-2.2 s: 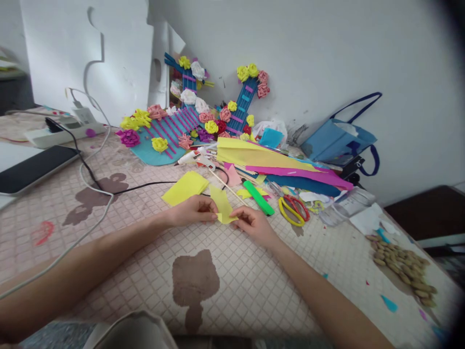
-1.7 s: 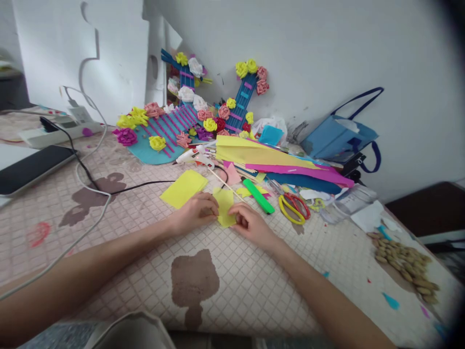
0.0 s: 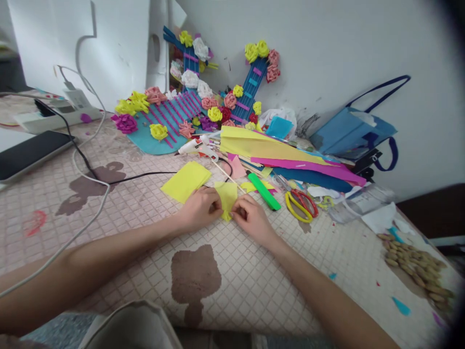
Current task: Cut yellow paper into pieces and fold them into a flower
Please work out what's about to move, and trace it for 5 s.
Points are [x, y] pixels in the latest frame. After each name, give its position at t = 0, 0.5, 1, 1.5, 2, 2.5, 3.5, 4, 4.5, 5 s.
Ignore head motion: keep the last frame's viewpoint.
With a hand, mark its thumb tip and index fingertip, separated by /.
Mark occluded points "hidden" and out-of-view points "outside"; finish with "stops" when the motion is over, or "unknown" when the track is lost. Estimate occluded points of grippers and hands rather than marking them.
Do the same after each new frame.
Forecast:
left hand: [219, 210]/[218, 211] [219, 210]/[218, 211] [221, 210]/[223, 211] [226, 223]/[223, 211] [221, 214]/[224, 205] [217, 216]/[218, 218] [219, 210]/[218, 213] [219, 211]/[218, 212] [219, 211]/[220, 210] [222, 214]/[222, 212]

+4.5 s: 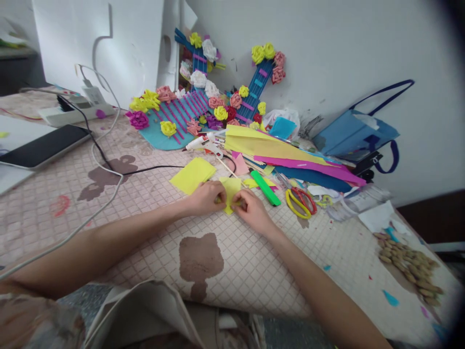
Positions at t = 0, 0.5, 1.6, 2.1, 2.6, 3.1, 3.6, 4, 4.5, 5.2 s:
right hand: [235, 207]/[234, 204] [234, 208]/[232, 207] [232, 215]/[233, 208] [234, 211]/[233, 208] [233, 212]/[233, 208] [243, 205]/[239, 202] [234, 208]/[235, 206] [235, 207]/[235, 205] [227, 211]/[233, 204] [241, 197]/[243, 194]

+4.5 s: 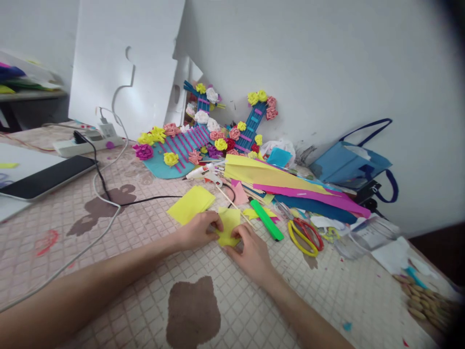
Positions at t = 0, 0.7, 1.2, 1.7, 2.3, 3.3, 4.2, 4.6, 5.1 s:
small yellow paper piece: [230, 226] [229, 229] [229, 228] [235, 220] [234, 230] [232, 239] [231, 238] stops
left hand: [214, 236]/[221, 233] [219, 238]/[222, 233] [223, 249]/[223, 234] [225, 233]/[221, 210] [227, 240]/[220, 240] [222, 229]/[222, 221] [220, 246]/[221, 248] stops
right hand: [226, 246]/[233, 239] [241, 231]/[243, 227] [240, 229]/[240, 219] [244, 227]/[237, 224] [245, 232]/[240, 229] [252, 233]/[242, 231] [244, 253]/[236, 248] [239, 259]/[234, 255] [235, 253]/[236, 254]

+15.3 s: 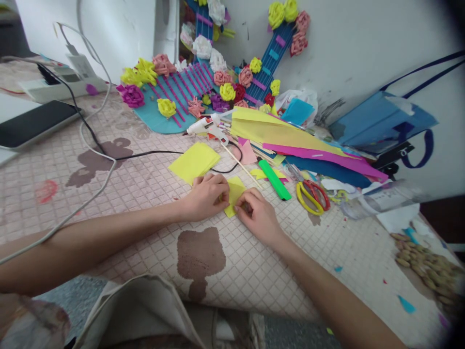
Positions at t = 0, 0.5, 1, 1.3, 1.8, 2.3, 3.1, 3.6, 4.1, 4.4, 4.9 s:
left hand: [226, 202]/[225, 203] [227, 202]/[226, 203] [228, 207]/[228, 205] [226, 210]/[228, 205] [225, 204]/[227, 205] [232, 209]/[233, 213] [233, 212]/[232, 211] [228, 205]/[230, 203] [239, 214]/[233, 200] [228, 196]/[232, 197] [229, 189]/[229, 191]
right hand: [239, 208]/[238, 209] [239, 207]/[239, 208] [236, 212]/[236, 209] [233, 216]/[235, 208] [231, 212]/[236, 207] [231, 214]/[236, 208] [249, 202]/[246, 200] [255, 199]/[245, 191] [246, 195]/[238, 194] [247, 197]/[240, 196] [249, 203]/[251, 192]

